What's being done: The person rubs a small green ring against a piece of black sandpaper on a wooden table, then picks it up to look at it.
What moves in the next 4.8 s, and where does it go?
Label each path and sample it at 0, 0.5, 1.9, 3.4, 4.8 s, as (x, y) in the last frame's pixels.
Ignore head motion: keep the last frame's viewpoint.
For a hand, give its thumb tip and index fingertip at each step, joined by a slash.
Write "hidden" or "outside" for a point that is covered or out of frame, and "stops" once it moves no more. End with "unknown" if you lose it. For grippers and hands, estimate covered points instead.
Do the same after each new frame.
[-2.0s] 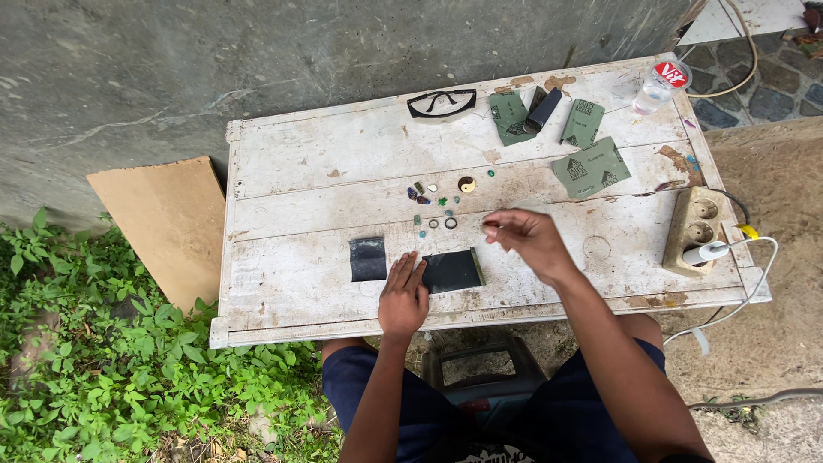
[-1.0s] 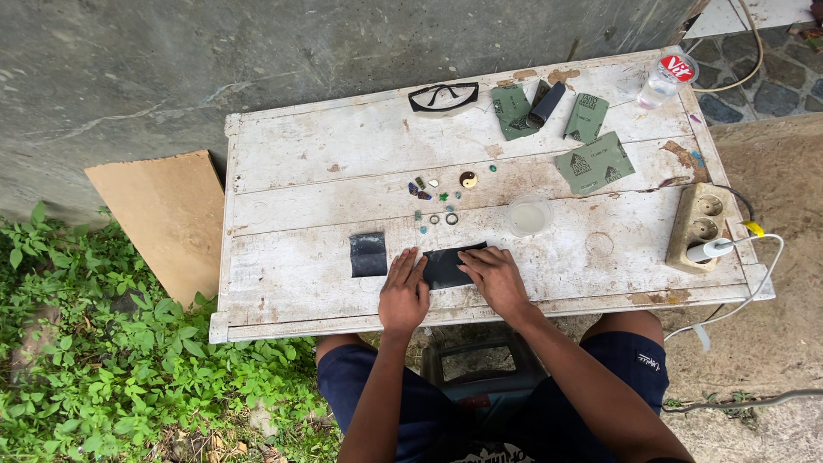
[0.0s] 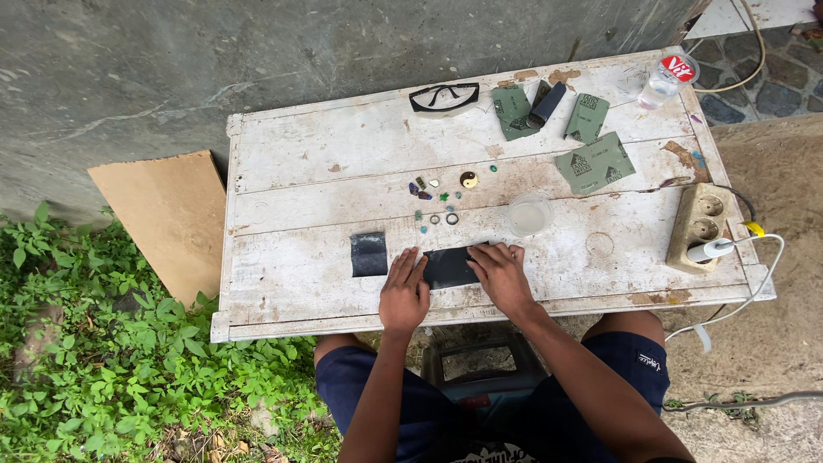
small green ring: hidden hidden (471, 259) (459, 277) (467, 263)
right hand: (469, 262)/(467, 249) (463, 272)/(459, 261) (469, 261)/(475, 251) (457, 277)/(462, 267) (465, 266)/(468, 255)

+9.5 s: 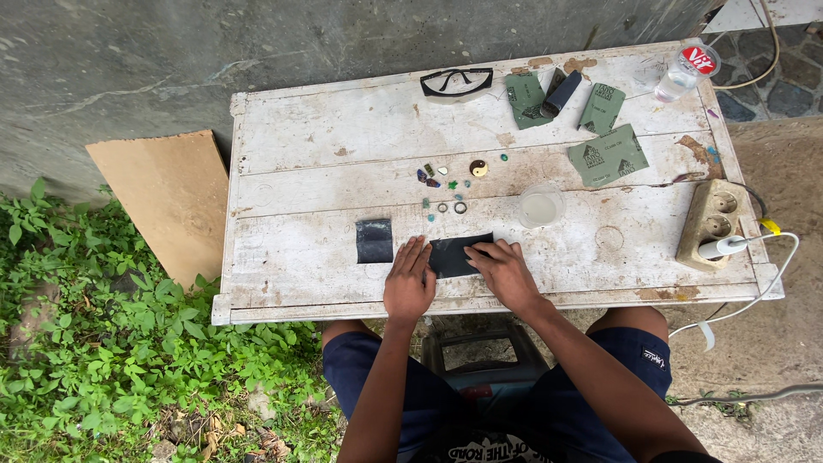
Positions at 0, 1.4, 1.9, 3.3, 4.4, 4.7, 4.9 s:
right hand: (471, 262)/(463, 250) (476, 253)/(474, 237) (464, 270)/(458, 256) (469, 265)/(463, 259) (477, 259)/(474, 250) (466, 266)/(461, 247) (463, 267)/(459, 252)

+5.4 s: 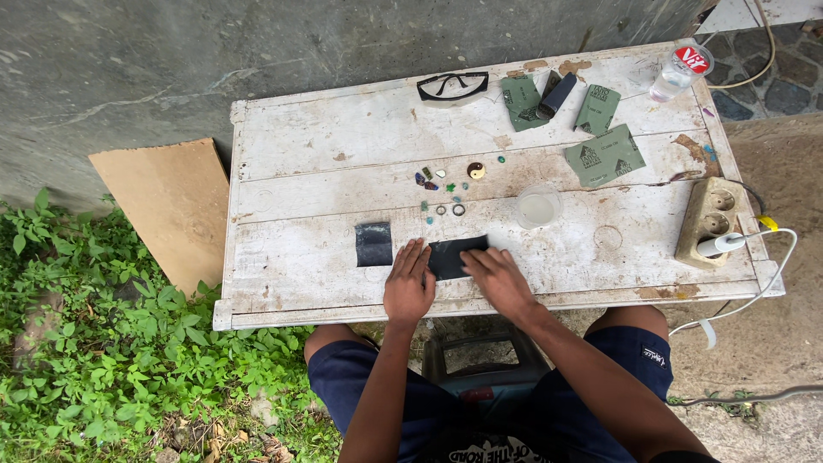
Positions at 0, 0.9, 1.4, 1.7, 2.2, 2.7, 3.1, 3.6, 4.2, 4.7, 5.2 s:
right hand: (465, 271)/(461, 258) (472, 261)/(474, 251) (472, 265)/(467, 253) (468, 269)/(464, 256) (472, 265)/(470, 249) (471, 266)/(472, 257) (471, 269)/(463, 259) (474, 259)/(471, 245) (476, 258)/(478, 245) (468, 268)/(470, 259) (475, 257)/(473, 247)

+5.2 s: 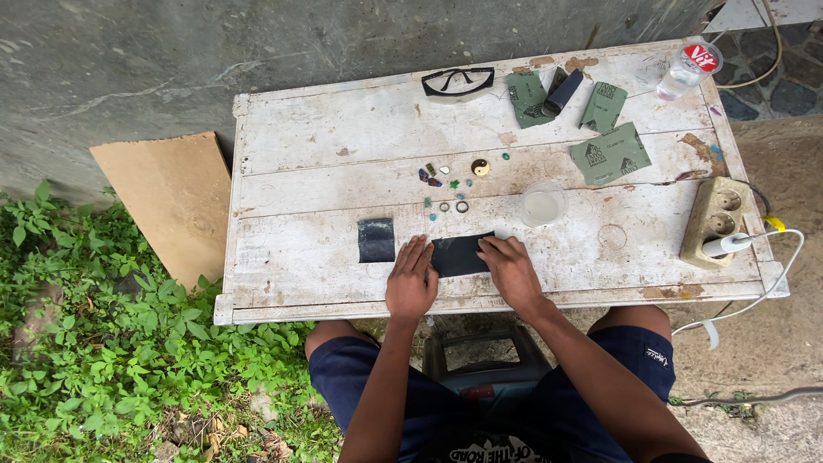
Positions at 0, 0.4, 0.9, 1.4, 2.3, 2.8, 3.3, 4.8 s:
right hand: (479, 254)/(477, 244) (475, 266)/(468, 252) (475, 256)/(475, 244) (467, 268)/(467, 257) (477, 262)/(470, 251) (477, 255)/(478, 242) (465, 267)/(468, 254) (469, 263)/(471, 253)

